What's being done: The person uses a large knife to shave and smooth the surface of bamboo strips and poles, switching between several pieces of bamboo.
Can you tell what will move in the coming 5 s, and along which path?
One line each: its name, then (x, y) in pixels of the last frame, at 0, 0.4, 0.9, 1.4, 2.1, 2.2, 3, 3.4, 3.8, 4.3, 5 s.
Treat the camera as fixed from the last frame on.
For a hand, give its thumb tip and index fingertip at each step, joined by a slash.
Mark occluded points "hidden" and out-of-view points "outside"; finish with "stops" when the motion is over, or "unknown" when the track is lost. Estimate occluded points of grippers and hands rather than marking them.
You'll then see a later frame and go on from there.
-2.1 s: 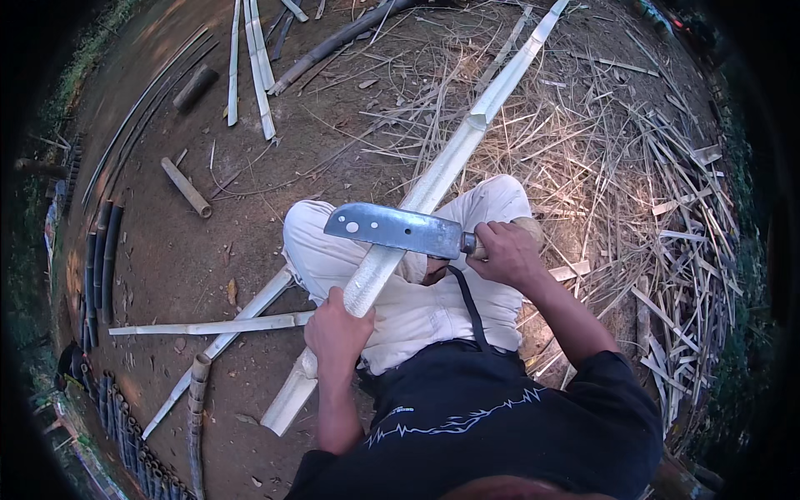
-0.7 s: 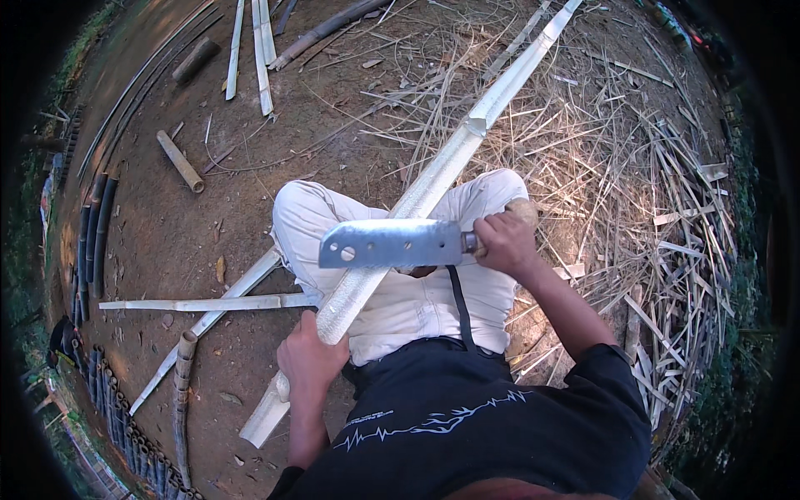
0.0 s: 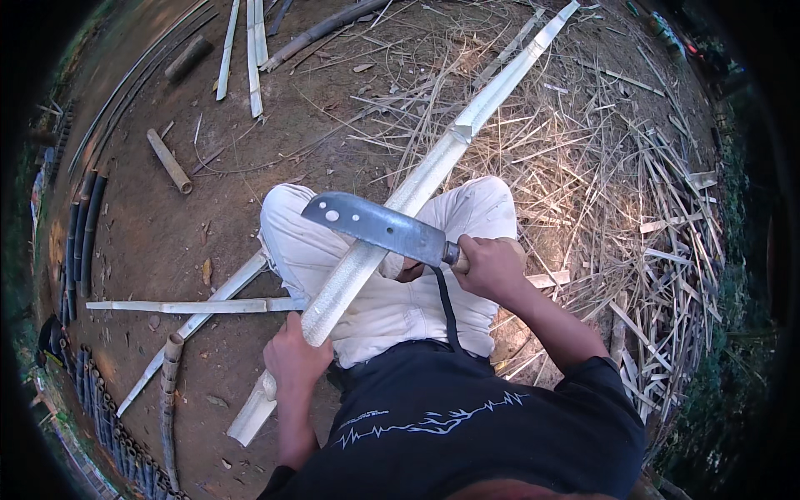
large knife with wooden handle: (408, 236) (455, 159) (460, 152) (463, 143) (488, 159) (520, 162) (459, 175) (463, 142) (446, 134) (445, 142) (447, 143)
long split bamboo strip, pale inside and dark outside: (424, 182) (421, 198) (402, 201) (365, 244) (341, 247) (349, 232) (369, 219) (344, 222) (332, 197) (336, 208) (340, 208)
left hand: (324, 336)/(302, 327) (338, 340)/(317, 331) (302, 368)/(281, 363) (276, 403)/(254, 391) (256, 402)/(237, 393) (260, 391)/(240, 383) (273, 396)/(252, 383) (248, 394)/(228, 379) (233, 373)/(213, 360) (245, 369)/(225, 357) (249, 368)/(230, 352)
right hand: (459, 264)/(469, 253) (492, 208)/(497, 199) (498, 193)/(506, 188) (502, 180)/(509, 175) (514, 196)/(520, 192) (521, 199)/(529, 200) (481, 215)/(494, 211) (479, 184)/(489, 179) (451, 189)/(462, 174) (448, 203)/(468, 192) (446, 187)/(466, 179)

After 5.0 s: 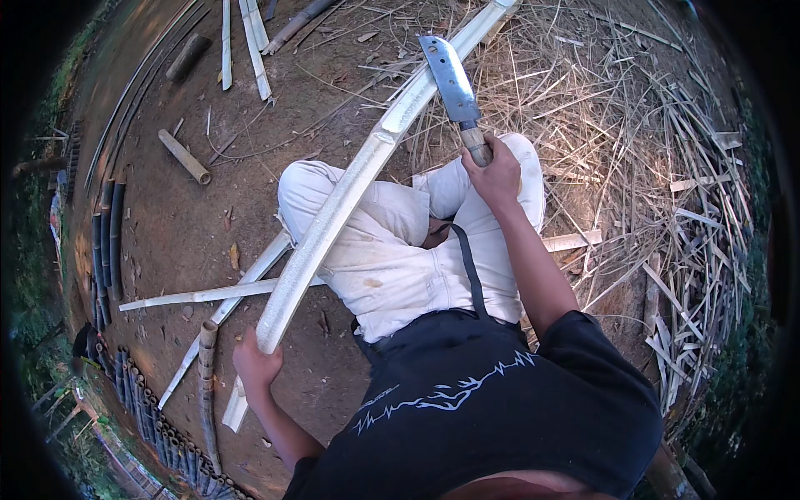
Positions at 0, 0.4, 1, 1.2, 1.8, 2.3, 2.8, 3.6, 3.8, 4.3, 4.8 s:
large knife with wooden handle: (461, 104) (459, 104) (458, 104) (456, 106) (385, 158) (334, 111) (343, 92) (378, 82) (373, 93) (360, 102) (367, 88)
long split bamboo strip, pale inside and dark outside: (356, 179) (356, 180) (357, 184) (359, 187) (315, 238) stops
left hand: (278, 348)/(258, 334) (280, 347)/(260, 333) (284, 342)/(264, 333) (293, 334)/(268, 321) (417, 187)/(412, 190) (368, 177)/(383, 171) (359, 204)/(386, 157) (367, 186)/(397, 146) (397, 205)/(407, 160) (381, 206)/(397, 157) (359, 221)/(383, 163)
right hand: (465, 148)/(485, 140) (464, 149)/(487, 146) (461, 153)/(482, 149) (463, 151)/(485, 146) (408, 234)/(429, 210) (394, 237)/(410, 194) (394, 223)/(420, 186) (412, 238)/(443, 190) (409, 235)/(441, 195) (420, 223)/(446, 196) (411, 253)/(436, 197)

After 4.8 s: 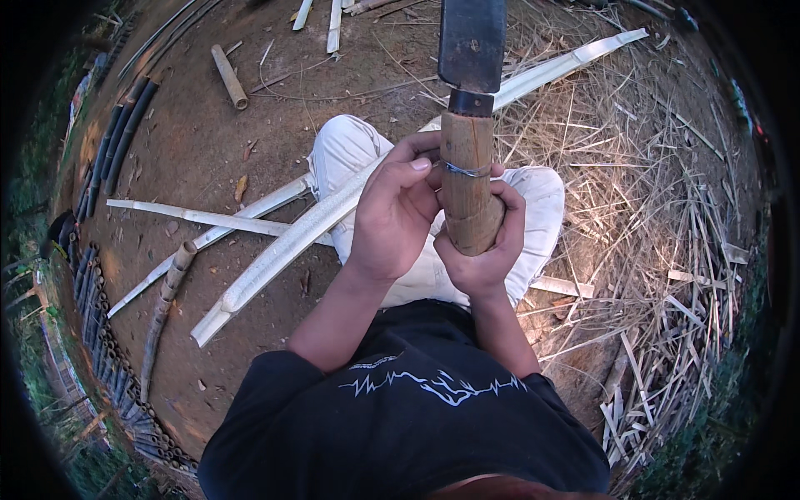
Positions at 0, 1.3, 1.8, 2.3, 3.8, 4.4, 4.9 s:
large knife with wooden handle: (471, 67) (476, 68) (502, 68) (499, 83) (454, 161) (503, 173) (529, 164)
long split bamboo strip, pale inside and dark outside: (361, 185) (361, 185) (361, 185) (361, 185) (418, 145) (410, 217) (407, 229)
left hand: (425, 172)/(461, 134) (458, 169)/(486, 128) (494, 217)/(498, 160) (495, 235)/(511, 192) (423, 167)/(416, 152) (392, 260)/(371, 240) (380, 284)/(358, 266)
right hand: (441, 230)/(486, 187) (448, 229)/(494, 186) (452, 222)/(521, 179) (450, 246)/(552, 191) (476, 216)/(495, 205) (517, 207)/(533, 203) (545, 195)/(557, 190)

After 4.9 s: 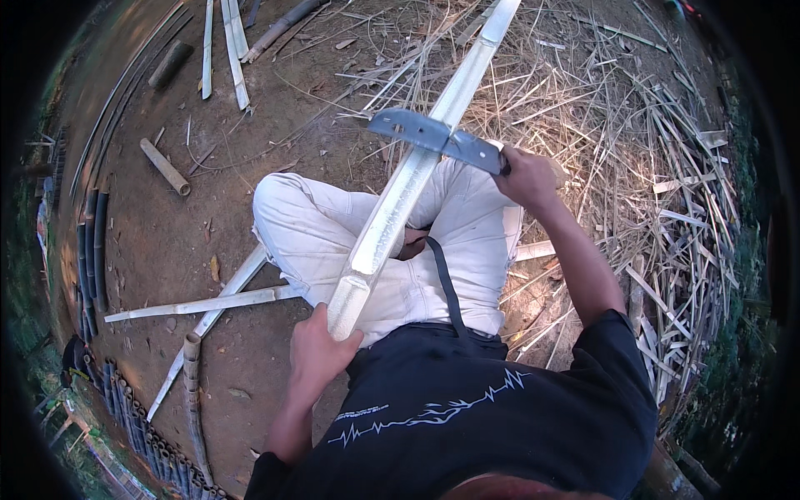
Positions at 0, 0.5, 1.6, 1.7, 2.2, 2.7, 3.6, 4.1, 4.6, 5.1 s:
large knife with wooden handle: (462, 147) (465, 132) (445, 164) (446, 162) (448, 162) (446, 155) (443, 160) (493, 66) (385, 265) (460, 130)
long split bamboo strip, pale inside and dark outside: (364, 265) (361, 254) (340, 248) (343, 249) (354, 247) (353, 244) (351, 276) (344, 287) (347, 298) (370, 284)
left hand: (357, 328)/(332, 318) (352, 327)/(335, 311) (337, 308)/(325, 293) (341, 309)/(328, 290) (346, 311)/(331, 294) (346, 310)/(329, 292) (339, 351)/(318, 339) (325, 378)/(301, 365) (332, 364)/(307, 356) (353, 364)/(327, 358)
right hand: (490, 172)/(501, 161) (489, 172)/(500, 161) (504, 216)/(495, 174) (487, 208)/(487, 158) (480, 194)/(488, 182) (480, 189)/(486, 183) (490, 150)/(494, 145) (510, 98)/(516, 98) (433, 255)/(433, 240) (498, 132)/(505, 131)

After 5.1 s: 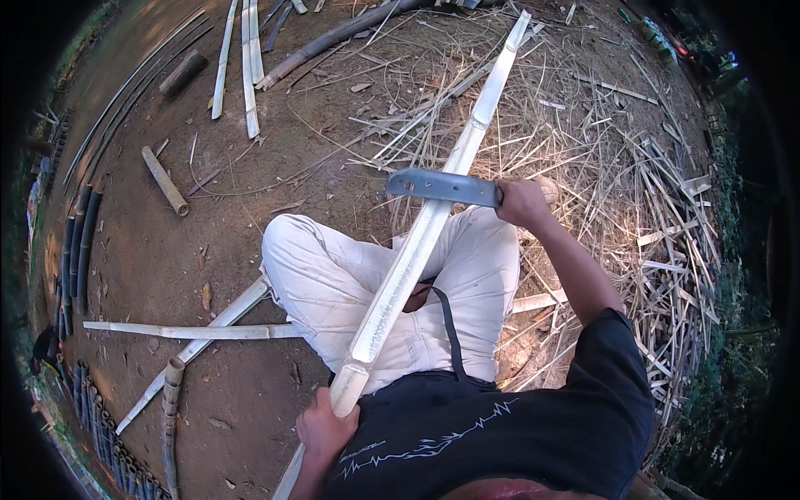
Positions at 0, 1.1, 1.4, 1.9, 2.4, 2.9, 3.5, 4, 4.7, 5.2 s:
large knife with wooden handle: (468, 190) (530, 268) (509, 297) (512, 300) (510, 300) (572, 195) (430, 158) (443, 165) (499, 201) (487, 204)
long split bamboo strip, pale inside and dark outside: (372, 331) (371, 273) (327, 262) (348, 279) (347, 276) (329, 271) (331, 274) (357, 285) (365, 218) (361, 199)
left hand: (354, 407)/(329, 401) (334, 353)/(332, 360) (301, 333)/(285, 316) (318, 345)/(276, 322) (302, 399)/(270, 385) (276, 409)/(251, 402) (263, 420)/(247, 425) (303, 435)/(279, 429) (323, 298)/(302, 289) (328, 265)/(305, 252)
right hand: (503, 194)/(509, 193) (516, 293)/(520, 301) (506, 320)/(512, 329) (493, 318)/(502, 325) (495, 318)/(499, 326) (539, 205)/(537, 211) (409, 137)/(409, 154) (422, 169)/(412, 170) (477, 200)/(476, 205) (461, 215)/(464, 217)

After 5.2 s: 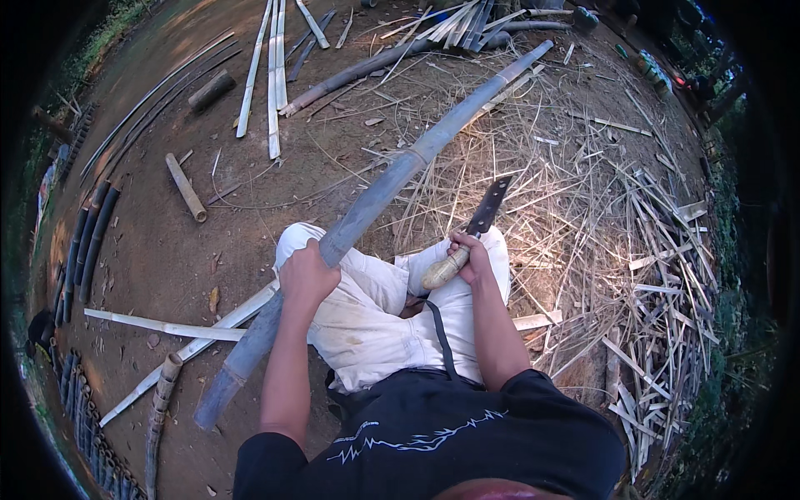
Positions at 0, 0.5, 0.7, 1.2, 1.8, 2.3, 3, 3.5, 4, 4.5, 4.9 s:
large knife with wooden handle: (479, 225) (382, 246) (449, 194) (435, 237) (457, 203) (453, 225) (446, 254) (458, 243) (457, 222) (433, 281) (451, 232)
long split bamboo strip, pale inside and dark outside: (366, 212) (380, 211) (386, 226) (387, 253) (415, 230) (410, 240) (425, 236) (419, 269) (422, 255) (420, 251) (422, 257)
left hand: (334, 268)/(314, 255) (343, 278)/(324, 270) (350, 297)/(333, 290) (365, 309)/(347, 299) (373, 317)/(353, 307) (375, 319)/(349, 308) (390, 314)/(358, 315) (391, 314)/(394, 323) (390, 316)/(393, 334) (381, 323)/(373, 337) (371, 343)/(359, 353)
right hand: (455, 235)/(458, 238) (410, 264)/(422, 252) (461, 227)/(473, 224) (465, 243)/(477, 237) (478, 224)/(492, 225) (484, 230)/(495, 229) (477, 250)/(488, 243) (488, 244)/(491, 242) (486, 245)/(489, 243) (476, 277)/(477, 269) (486, 247)/(488, 243)

